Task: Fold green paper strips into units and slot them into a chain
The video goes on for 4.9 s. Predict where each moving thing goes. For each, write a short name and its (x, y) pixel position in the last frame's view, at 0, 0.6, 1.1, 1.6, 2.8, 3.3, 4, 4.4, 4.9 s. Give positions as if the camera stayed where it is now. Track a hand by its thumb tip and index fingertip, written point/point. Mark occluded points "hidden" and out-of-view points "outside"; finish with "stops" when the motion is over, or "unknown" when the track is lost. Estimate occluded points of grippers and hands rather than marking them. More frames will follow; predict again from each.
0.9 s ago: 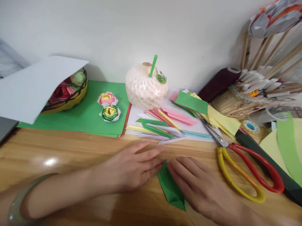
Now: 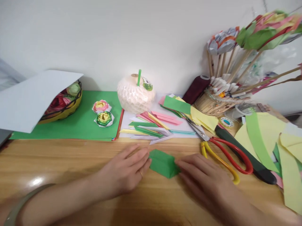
green paper strip: (163, 164) (162, 160) (163, 158) (162, 156) (163, 156) (163, 157) (164, 164) (163, 169) (162, 157)
left hand: (145, 167)/(151, 161) (150, 171)/(152, 169) (153, 163)/(152, 166) (152, 158)/(152, 165) (150, 156)/(150, 162) (149, 167)/(156, 163) (148, 163)/(152, 160) (160, 162)/(165, 156) (149, 160)/(153, 160)
right hand: (186, 172)/(176, 164) (180, 167)/(173, 165) (179, 164)/(175, 166) (177, 160)/(175, 165) (179, 159)/(171, 162) (189, 174)/(172, 163) (189, 203)/(169, 186) (178, 171)/(165, 164) (177, 157)/(167, 151)

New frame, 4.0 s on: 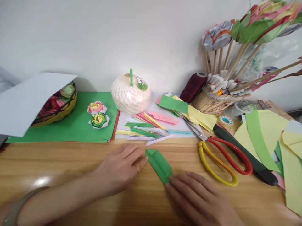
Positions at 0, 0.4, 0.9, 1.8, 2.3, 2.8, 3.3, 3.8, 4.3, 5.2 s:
green paper strip: (159, 165) (158, 170) (157, 159) (159, 156) (157, 154) (157, 151) (157, 151) (157, 151) (157, 151) (159, 152)
left hand: (143, 164)/(147, 161) (156, 162)/(161, 157) (143, 161)/(149, 161) (145, 172)/(152, 164) (145, 156)/(146, 160) (146, 150)/(147, 154) (143, 153)/(146, 156) (147, 155)/(147, 158) (146, 150)/(145, 157) (145, 168)/(156, 160)
right hand: (184, 206)/(164, 188) (173, 173)/(160, 166) (172, 158)/(162, 151) (173, 163)/(164, 156) (172, 160)/(165, 159) (170, 154)/(168, 158) (170, 152)/(170, 157) (170, 149)/(170, 156) (170, 149)/(172, 156) (170, 160)/(163, 152)

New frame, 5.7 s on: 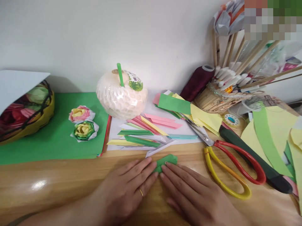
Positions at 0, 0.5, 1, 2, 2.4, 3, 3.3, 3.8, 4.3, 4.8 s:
green paper strip: (162, 164) (162, 164) (162, 164) (161, 164) (159, 165) (156, 170) (157, 168) (158, 170) (157, 177) (160, 180)
left hand: (146, 186)/(158, 173) (143, 184)/(156, 173) (144, 186)/(156, 174) (139, 184)/(155, 176) (139, 182)/(154, 178) (149, 176)/(149, 176) (148, 165)/(146, 174) (145, 165)/(146, 166) (158, 179)/(153, 183) (157, 198)/(149, 201)
right hand: (172, 198)/(160, 178) (175, 197)/(164, 181) (175, 166)/(174, 166) (174, 160)/(175, 164) (179, 172)/(166, 163) (171, 180)/(166, 181) (170, 169)/(168, 174) (169, 169)/(168, 170) (163, 183)/(164, 190) (173, 212)/(165, 211)

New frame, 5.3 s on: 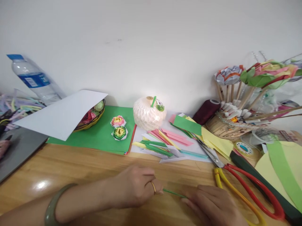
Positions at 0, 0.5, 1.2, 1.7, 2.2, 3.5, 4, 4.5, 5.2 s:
green paper strip: (174, 193) (163, 171) (151, 136) stops
green paper strip: (187, 125) (187, 125) (187, 125) (181, 153) (172, 196) (171, 192) (174, 191) (174, 189) (168, 191)
left hand: (160, 184)/(156, 188) (148, 162)/(157, 166) (138, 139)/(152, 136) (142, 152)/(157, 157) (165, 193)/(164, 195) (152, 187)/(153, 190) (170, 194)/(173, 193) (162, 192)/(172, 194) (140, 200)/(154, 199)
right hand: (188, 196)/(189, 209) (203, 180)/(200, 187) (199, 144)/(195, 138) (200, 128)/(195, 126) (195, 220)/(176, 203) (187, 188)/(187, 190) (188, 185)/(188, 187) unknown

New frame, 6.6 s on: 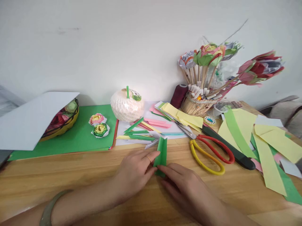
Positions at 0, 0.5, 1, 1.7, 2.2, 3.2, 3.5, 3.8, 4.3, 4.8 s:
green paper strip: (161, 157) (163, 155) (162, 153) (162, 152) (160, 161) (164, 172) stops
left hand: (154, 165)/(160, 152) (152, 162)/(153, 163) (151, 161)/(151, 169) (147, 167)/(153, 162) (150, 155)/(149, 158) (153, 158)/(151, 161) (152, 160)/(154, 159) stops
right hand: (166, 178)/(155, 173) (161, 168)/(162, 172) (163, 163)/(163, 167) (164, 165)/(158, 165) unknown

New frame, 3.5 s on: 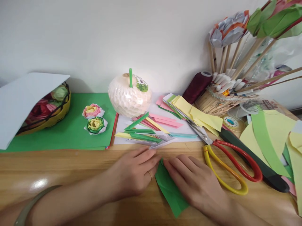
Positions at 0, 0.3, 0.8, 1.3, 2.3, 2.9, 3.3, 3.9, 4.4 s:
green paper strip: (171, 189) (171, 188) (172, 188) (172, 190) (164, 166) (165, 163) (166, 163) (167, 164) (159, 196)
left hand: (156, 169)/(159, 166) (156, 168)/(159, 165) (156, 170)/(160, 164) (155, 169)/(159, 165) (158, 204)/(160, 196) (159, 197)/(167, 185) (160, 192)/(163, 185) (161, 189)/(162, 182) (158, 177)/(161, 169)
right hand: (174, 171)/(166, 168) (172, 170)/(166, 169) (173, 170)/(165, 163) (196, 202)/(185, 198) (173, 175)/(172, 183) (173, 173)/(174, 183) (173, 172)/(173, 182) (180, 177)/(172, 180) (159, 219)/(154, 187)

